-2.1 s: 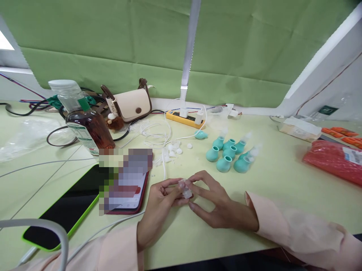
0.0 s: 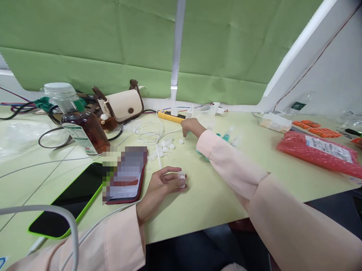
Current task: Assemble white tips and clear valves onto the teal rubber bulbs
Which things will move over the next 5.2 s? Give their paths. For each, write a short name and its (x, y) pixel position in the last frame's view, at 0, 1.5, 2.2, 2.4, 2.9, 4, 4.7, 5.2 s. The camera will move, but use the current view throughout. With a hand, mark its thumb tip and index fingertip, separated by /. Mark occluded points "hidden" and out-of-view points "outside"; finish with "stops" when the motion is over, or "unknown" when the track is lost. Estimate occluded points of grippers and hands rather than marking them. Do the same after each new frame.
teal rubber bulb: hidden (192, 180) (187, 186) (189, 180) (189, 190) (188, 186) (169, 189) (170, 185)
clear plastic valve: (182, 180) (175, 183) (170, 180) (174, 181) hidden hidden (175, 174) (181, 178)
white nozzle tip: (181, 141) (181, 141) (181, 141) (181, 141) (181, 141) (181, 141) (183, 148) (185, 155)
left hand: (187, 181)/(183, 170) (175, 165)/(171, 179) (165, 165)/(167, 178) (172, 170)/(170, 185) (174, 174)/(170, 188) (174, 172)/(173, 185) (178, 177)/(175, 173) (183, 180)/(183, 184)
right hand: (182, 133)/(183, 128) (190, 193)/(195, 176) (185, 193)/(181, 183) (185, 187)/(185, 180) (187, 194)/(181, 184) (182, 179)/(183, 183) (185, 143)/(179, 140) (184, 159)/(186, 158)

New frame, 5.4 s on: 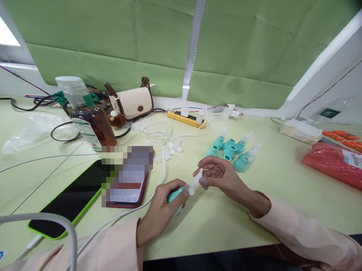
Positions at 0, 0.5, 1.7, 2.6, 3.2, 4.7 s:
teal rubber bulb: (175, 199) (176, 201) (178, 205) (205, 141) stops
clear plastic valve: (190, 189) (191, 191) (191, 192) (209, 134) stops
white nozzle tip: (198, 177) (199, 182) (198, 183) (212, 130) stops
left hand: (191, 191)/(191, 198) (192, 198)/(194, 197) (190, 196)/(195, 201) (187, 196)/(195, 189) (185, 195)/(195, 195) (184, 177)/(188, 182)
right hand: (200, 184)/(200, 170) (202, 189)/(196, 177) (199, 187)/(193, 180) (212, 128)/(211, 130) (178, 153)/(172, 144) (189, 181)/(182, 181)

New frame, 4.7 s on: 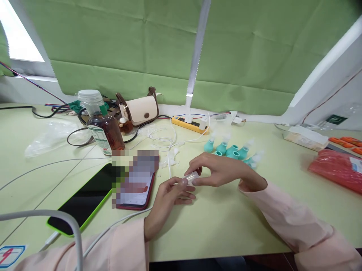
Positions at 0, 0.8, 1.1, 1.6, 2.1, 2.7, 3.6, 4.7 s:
clear plastic valve: (190, 179) (184, 189) (184, 187) (184, 185) (190, 188) stops
left hand: (189, 180)/(193, 185) (188, 197)/(179, 202) (192, 192)/(184, 183) (190, 184)/(189, 176) (191, 185)/(191, 176) (190, 185)/(189, 178) (194, 187)/(190, 175) (192, 185)/(194, 179)
right hand: (194, 184)/(187, 185) (179, 167)/(174, 164) (180, 164)/(176, 166) (199, 179)/(196, 179) (198, 189)/(195, 189) (201, 192)/(194, 195) (197, 192)/(200, 181) (213, 158)/(215, 145)

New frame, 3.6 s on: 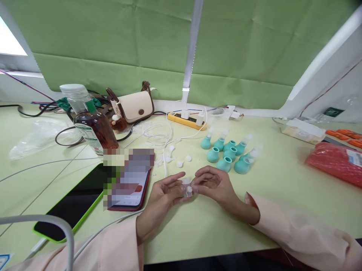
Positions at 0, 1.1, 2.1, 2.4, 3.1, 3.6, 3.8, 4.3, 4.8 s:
teal rubber bulb: (212, 155) (213, 156) (207, 186) (206, 190) (208, 192) (209, 196) (208, 195) (208, 193) (202, 195)
left hand: (189, 186)/(186, 173) (187, 184)/(190, 177) (189, 186)/(187, 181) (192, 187)/(184, 187) (195, 201)/(190, 201) (193, 202)/(192, 201) (197, 199)/(188, 198) (197, 196)/(186, 194) (192, 193)/(190, 186)
right hand: (193, 191)/(196, 180) (209, 155)/(212, 142) (200, 192)/(196, 181) (198, 195)/(197, 187) (202, 207)/(197, 189) (199, 177)/(199, 186) (203, 185)/(201, 188) (199, 204)/(195, 186) (197, 212)/(191, 188)

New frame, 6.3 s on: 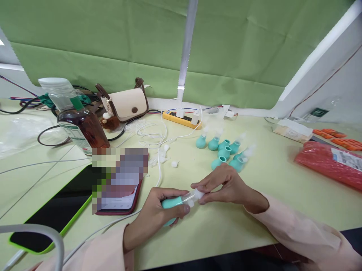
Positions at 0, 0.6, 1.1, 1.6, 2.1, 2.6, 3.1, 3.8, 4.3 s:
teal rubber bulb: (172, 208) (172, 208) (205, 144) (207, 154) stops
clear plastic valve: (188, 199) (188, 203) (202, 169) (212, 146) stops
white nozzle tip: (197, 194) (197, 198) (208, 161) (215, 139) stops
white nozzle tip: (175, 164) (175, 164) (175, 164) (175, 164) (175, 164) (174, 178) (179, 189) (181, 192) (177, 170)
left hand: (192, 208)/(195, 200) (193, 213)/(197, 197) (174, 184)/(181, 176) (176, 190)/(185, 190) (182, 193)/(185, 194) (174, 180)/(179, 183) (184, 193)/(180, 191) (180, 186)/(182, 177) (182, 188)/(174, 178)
right hand: (205, 207)/(199, 194) (201, 211)/(197, 195) (206, 135)/(207, 131) (210, 142)/(211, 137) (175, 167)/(172, 166) (176, 184)/(166, 172) (154, 167)/(153, 160) (178, 180)/(184, 187) (169, 159)/(169, 161)

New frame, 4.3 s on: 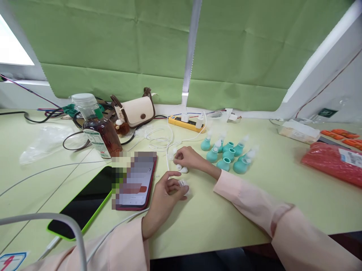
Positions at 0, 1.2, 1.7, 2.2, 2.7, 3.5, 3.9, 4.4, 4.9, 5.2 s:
teal rubber bulb: (223, 165) (223, 165) (223, 165) (223, 165) (223, 165) (223, 165) (223, 165) (223, 165) (221, 166) (212, 183)
left hand: (190, 186)/(183, 178) (193, 193)/(189, 176) (193, 193)/(188, 181) (195, 197)/(193, 179) (191, 187)/(195, 178) (189, 184)/(192, 179) (192, 188)/(190, 182) (184, 178)/(187, 182) (188, 183)/(188, 174) (192, 186)/(190, 178)
right hand: (176, 161)/(176, 163) (193, 188)/(191, 187) (191, 190)/(187, 188) (193, 195)/(191, 185) (193, 202)/(190, 188) (184, 176)/(179, 166) (179, 180)/(172, 167) (171, 170)/(164, 158) (225, 165)/(225, 166) (218, 188)/(218, 176)

